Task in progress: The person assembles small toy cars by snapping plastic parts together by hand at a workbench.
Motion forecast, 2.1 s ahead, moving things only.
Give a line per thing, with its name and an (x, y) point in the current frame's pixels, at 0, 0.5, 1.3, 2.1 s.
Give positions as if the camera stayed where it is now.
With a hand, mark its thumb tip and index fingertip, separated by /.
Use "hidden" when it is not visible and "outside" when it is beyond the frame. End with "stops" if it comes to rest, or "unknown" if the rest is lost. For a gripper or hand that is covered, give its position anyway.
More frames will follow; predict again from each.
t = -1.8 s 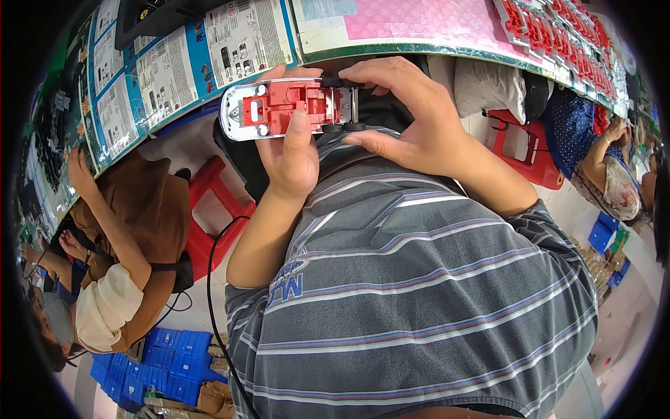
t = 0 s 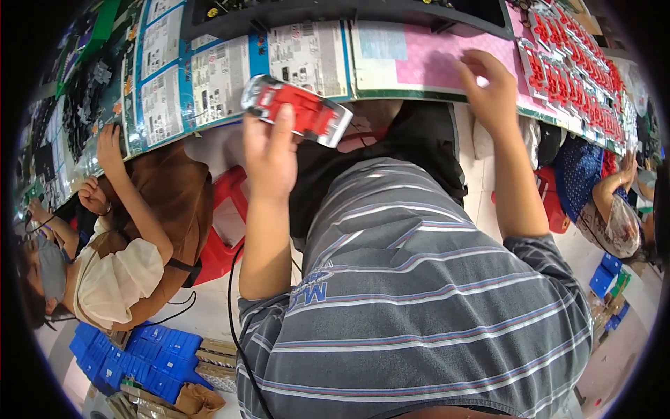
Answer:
red and white toy car chassis: (296, 110) (155, 72) (150, 60) (150, 60)
red and white toy car chassis: (535, 71) (534, 73) (384, 110) (362, 117)
left hand: (279, 109)/(277, 90) (143, 66)/(150, 69) (385, 112)/(384, 90) (372, 125)/(364, 91)
right hand: (458, 66)/(465, 55) (523, 92)/(530, 83) (470, 67)/(480, 63) (437, 84)/(450, 47)

